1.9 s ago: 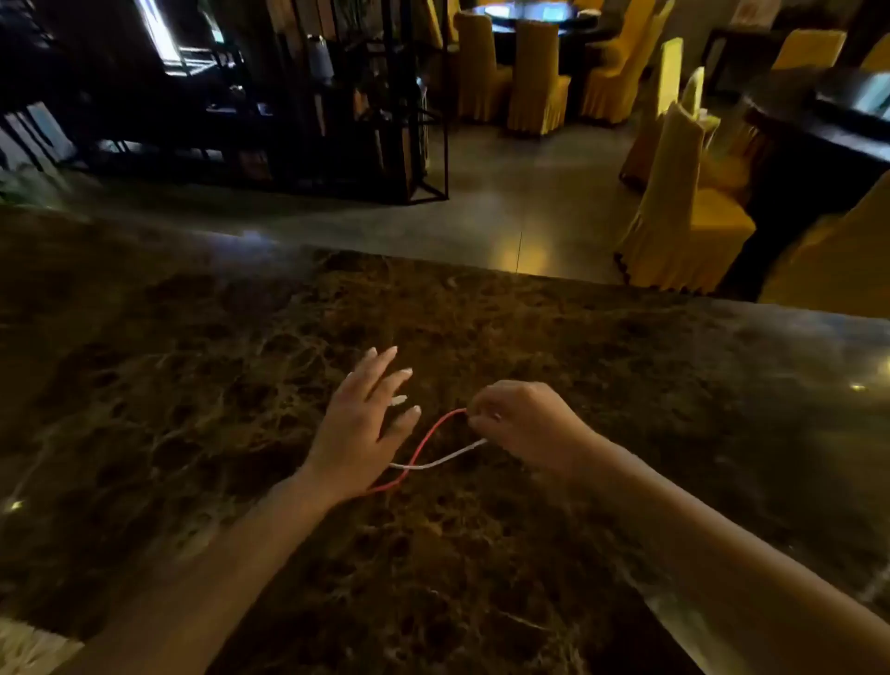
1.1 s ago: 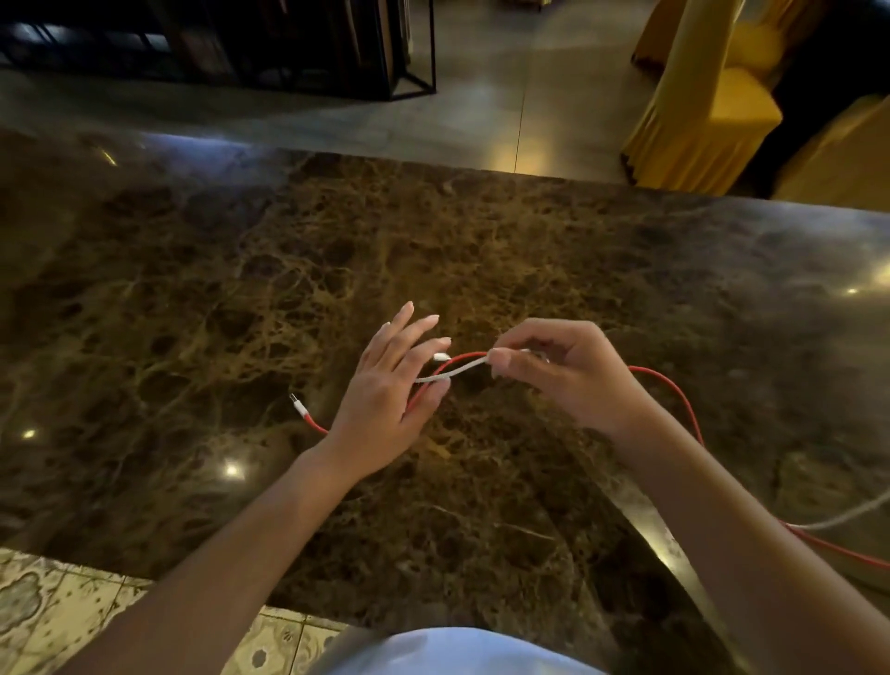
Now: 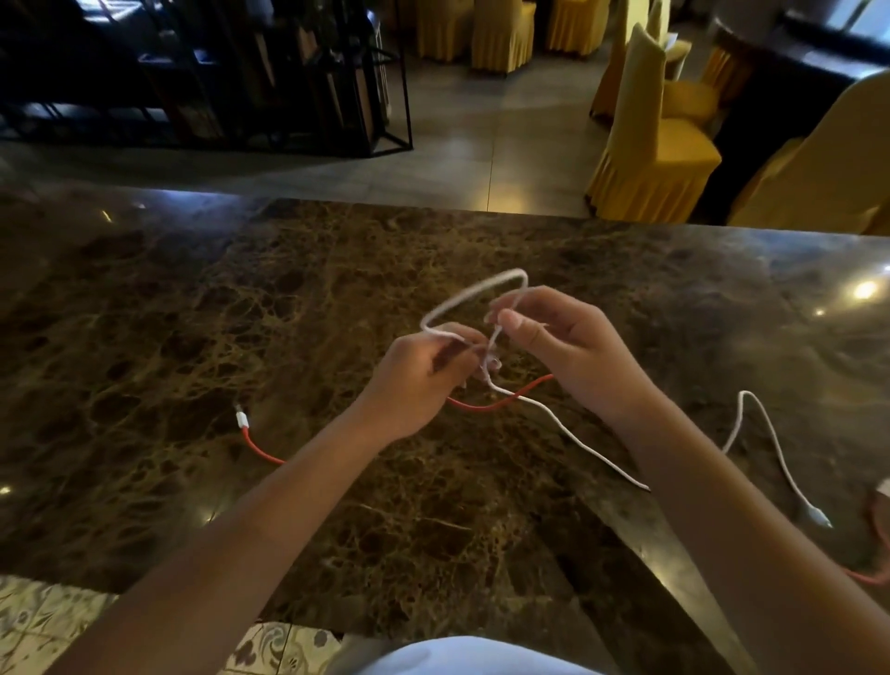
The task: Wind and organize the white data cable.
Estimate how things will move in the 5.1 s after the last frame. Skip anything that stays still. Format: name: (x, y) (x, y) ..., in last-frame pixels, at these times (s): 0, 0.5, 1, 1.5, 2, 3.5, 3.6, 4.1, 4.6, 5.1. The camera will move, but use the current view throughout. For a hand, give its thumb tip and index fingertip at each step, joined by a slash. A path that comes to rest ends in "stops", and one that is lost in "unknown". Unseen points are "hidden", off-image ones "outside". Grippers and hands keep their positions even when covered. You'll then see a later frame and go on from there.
white data cable: (535, 404) (467, 321) (399, 226) (403, 301) (462, 314) (470, 426) (466, 421) (466, 419) (514, 453) (488, 413)
red data cable: (535, 383) (513, 378) (542, 438) (539, 442) (534, 315) stops
left hand: (472, 353)/(485, 345) (396, 225)/(405, 224) (298, 109)/(297, 107) (380, 219)/(382, 214) (443, 313)/(470, 301) (488, 359)/(511, 275) (466, 361)/(491, 277) (441, 397)/(487, 350) (524, 533)/(498, 512) (494, 421)/(542, 366)
right hand: (507, 318)/(494, 314) (517, 367)/(521, 368) (545, 426)/(554, 436) (518, 408)/(527, 402) (501, 336)/(516, 355) (463, 363)/(475, 405) (465, 373)/(475, 416) (478, 429)/(472, 449) (494, 397)/(501, 410) (455, 372)/(467, 413)

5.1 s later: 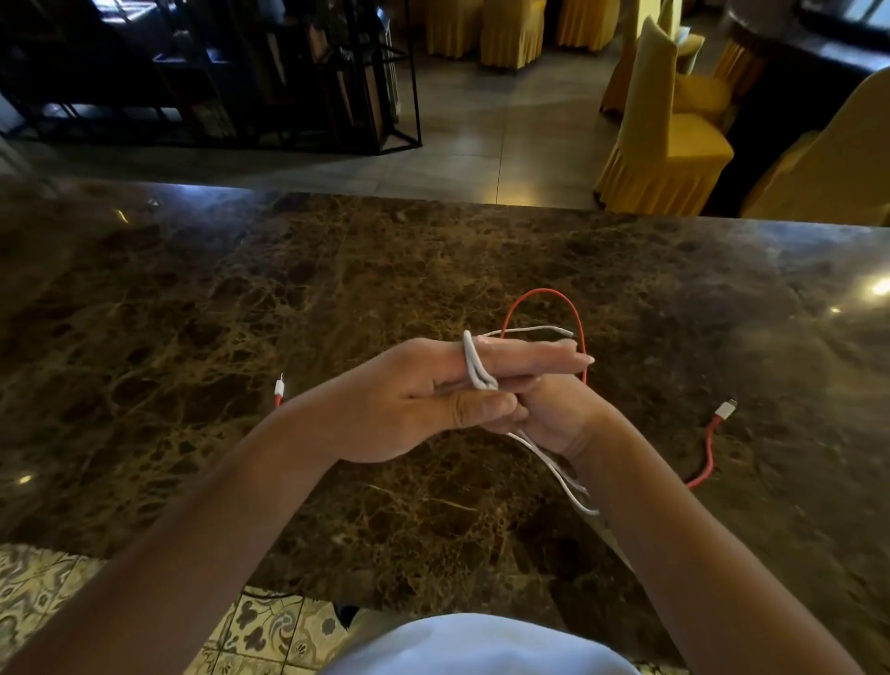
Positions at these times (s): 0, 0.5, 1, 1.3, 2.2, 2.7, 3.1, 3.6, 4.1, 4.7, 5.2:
white data cable: (494, 390) (459, 366) (467, 380) (485, 402) (497, 389) (519, 409) (507, 381) (493, 389) (487, 374) (459, 358) (457, 353)
left hand: (500, 395)/(547, 344) (441, 302)/(468, 259) (472, 361)/(503, 340) (495, 407)/(520, 402) (529, 441)/(539, 393) (523, 429)/(550, 416) (513, 376)/(513, 411) (492, 401)/(484, 425) (492, 445)/(545, 410) (459, 382)/(506, 343) (456, 367)/(492, 328)
right hand: (462, 353)/(474, 390) (467, 374)/(465, 422) (485, 381)/(489, 408) (501, 365)/(506, 404) (489, 347)/(514, 348) (479, 371)/(487, 376) (493, 347)/(507, 360) (478, 366)/(519, 385) (514, 329)/(525, 344) (486, 397)/(495, 418) (502, 408)/(502, 424)

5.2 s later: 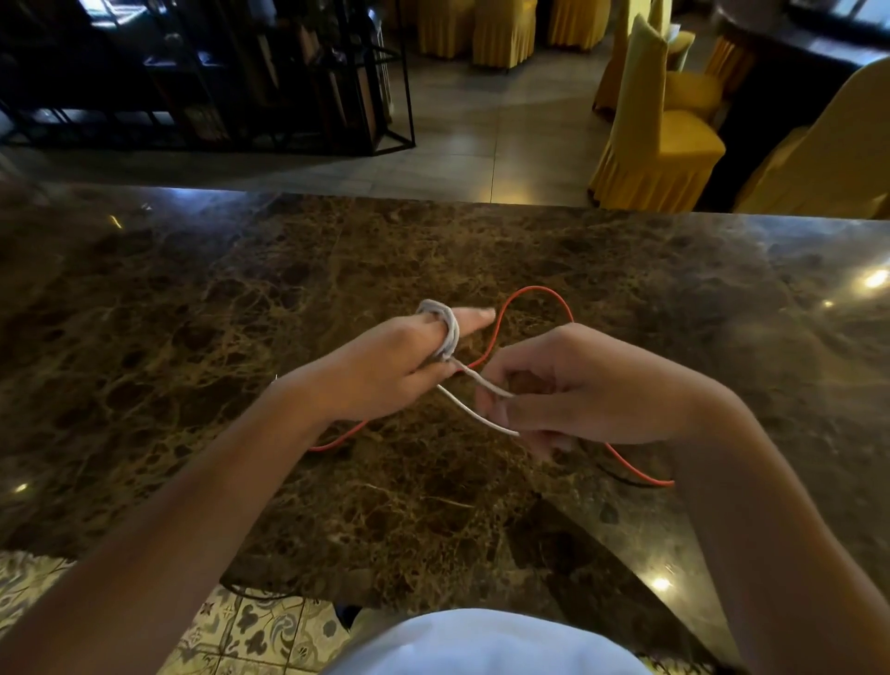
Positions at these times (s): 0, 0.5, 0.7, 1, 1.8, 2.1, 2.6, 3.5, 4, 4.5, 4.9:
white data cable: (449, 351) (505, 411) (477, 377) (443, 321) (453, 320) (446, 298) (444, 310) (465, 353) (487, 385) (522, 410) (476, 304)
left hand: (450, 365)/(484, 326) (493, 457)/(547, 450) (487, 444)/(538, 411) (498, 384)/(544, 313) (501, 373)/(535, 321) (484, 343)/(520, 282) (464, 343)/(490, 287) (462, 390)/(477, 376) (508, 429)/(538, 405) (539, 455)/(568, 452) (536, 349)/(590, 344)
right hand: (495, 404)/(495, 419) (526, 313)/(509, 337) (509, 330)/(484, 357) (486, 361)/(478, 402) (482, 359)/(482, 396) (484, 362)/(485, 390) (501, 372)/(494, 397) (485, 370)/(493, 389) (508, 330)/(518, 351) (534, 318)/(544, 340) (474, 342)/(500, 382)

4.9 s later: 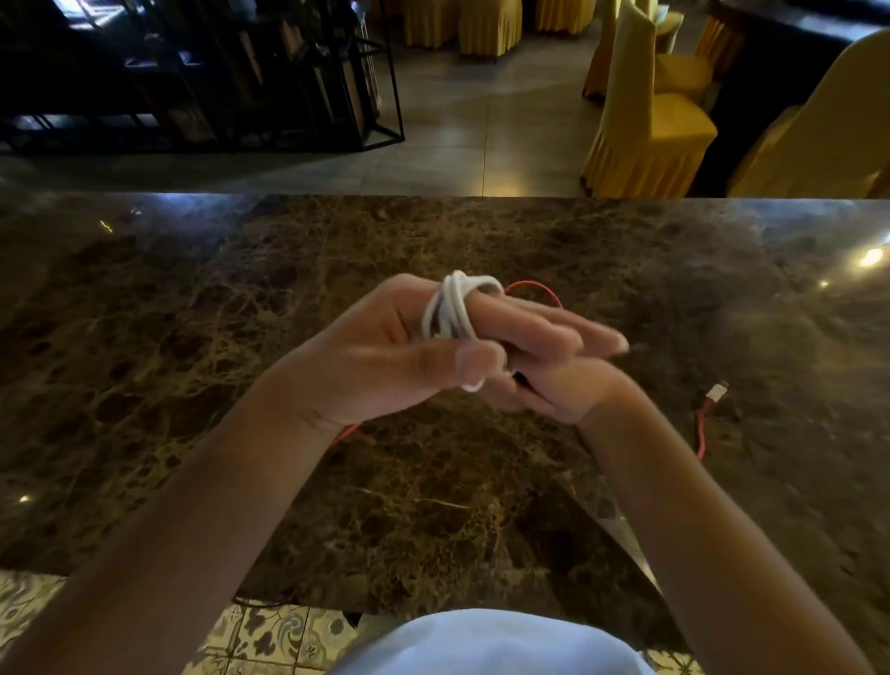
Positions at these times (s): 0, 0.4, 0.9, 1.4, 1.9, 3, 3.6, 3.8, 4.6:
white data cable: (456, 306) (441, 302) (431, 325) (440, 334) (457, 348) (479, 350) (460, 332) (461, 339) (458, 362)
left hand: (516, 354)/(572, 346) (475, 286)/(509, 283) (387, 258)/(462, 278) (394, 263)/(479, 288) (409, 286)/(496, 308) (464, 287)/(534, 316) (396, 267)/(482, 290) (410, 278)/(489, 300) (416, 295)/(476, 332)
right hand: (458, 343)/(485, 386) (474, 357)/(472, 417) (440, 409)/(434, 382) (479, 361)/(466, 359) (513, 328)/(505, 328) (502, 348)/(495, 331) (511, 345)/(511, 318) (515, 343)/(501, 329) (464, 403)/(443, 374)

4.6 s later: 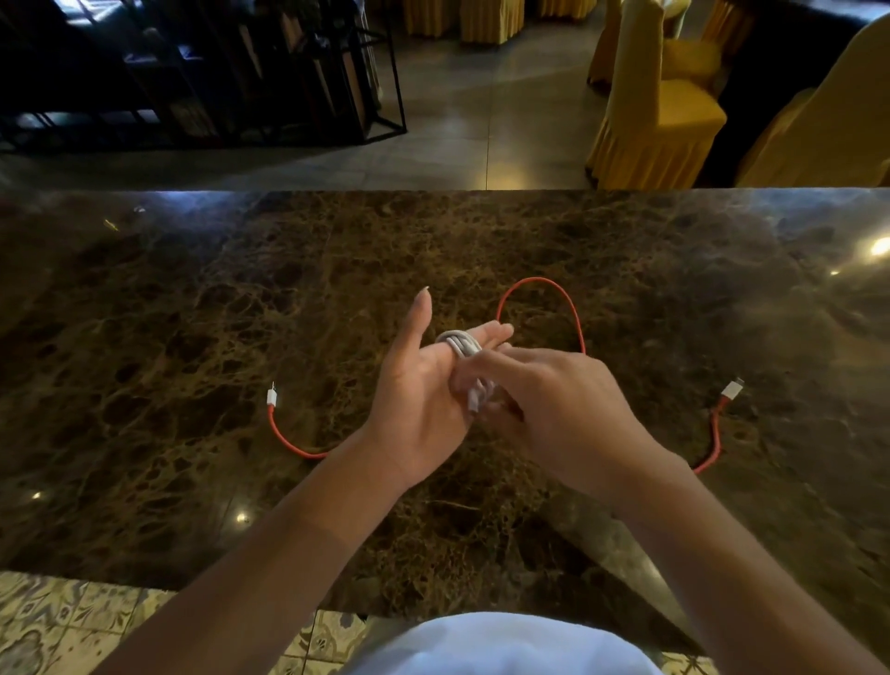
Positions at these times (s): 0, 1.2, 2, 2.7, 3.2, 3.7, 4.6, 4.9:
white data cable: (469, 365) (472, 374) (508, 380) (505, 375) (503, 371) (487, 349) (466, 359) (466, 347)
left hand: (426, 296)/(486, 332) (373, 321)/(491, 334) (444, 303)/(523, 339) (457, 310)/(542, 333) (448, 297)/(540, 323) (425, 286)/(517, 306) (425, 309)/(508, 333) (410, 301)/(506, 323)
right hand: (475, 407)/(454, 377) (582, 365)/(574, 364) (532, 383)/(506, 379) (520, 373)/(530, 360) (531, 402)/(513, 379) (523, 377)/(516, 353) (463, 377)/(451, 352) (491, 369)/(480, 355)

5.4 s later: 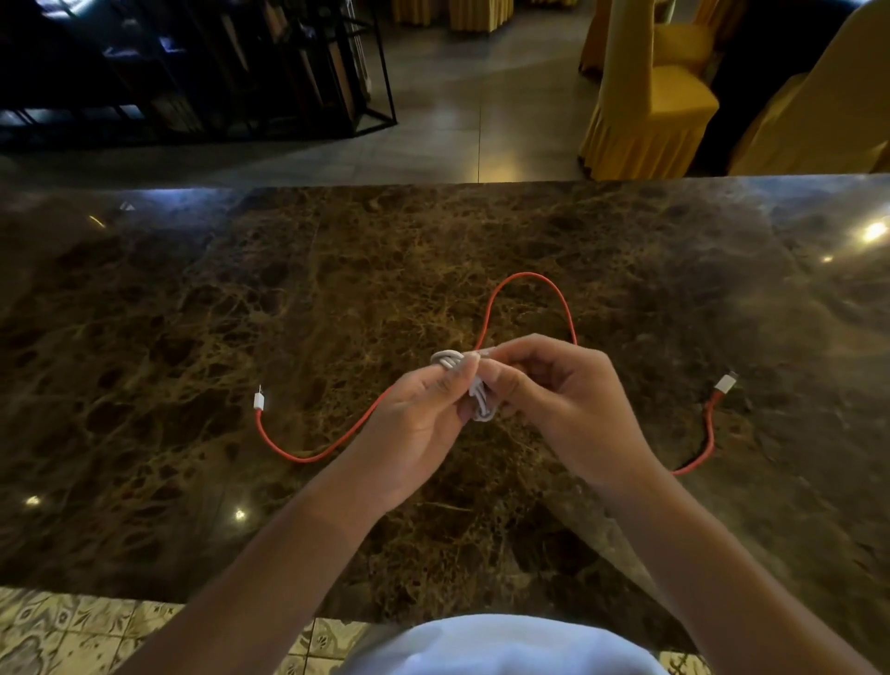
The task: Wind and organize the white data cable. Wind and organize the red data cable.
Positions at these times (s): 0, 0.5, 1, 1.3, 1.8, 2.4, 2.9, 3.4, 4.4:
white data cable: (469, 383) (493, 452) (503, 463) (488, 454) (482, 402) (285, 354) (151, 372) stops
red data cable: (524, 274) (524, 274) (524, 274) (524, 274) (524, 274) (524, 274) (524, 274) (524, 274) (543, 319)
left hand: (471, 358)/(515, 369) (501, 400)/(553, 430) (513, 408)/(575, 445) (503, 398)/(540, 450) (437, 368)/(473, 376) (258, 346)/(269, 337) (131, 361)/(138, 371) (111, 363)/(78, 359) (431, 391)/(450, 406)
right hand: (490, 372)/(481, 363) (492, 380)/(472, 397) (487, 399)/(486, 420) (489, 397)/(471, 419) (497, 374)/(497, 391) (391, 354)/(390, 360) (366, 372)/(365, 378) (355, 379)/(354, 361) (546, 315)/(545, 326)

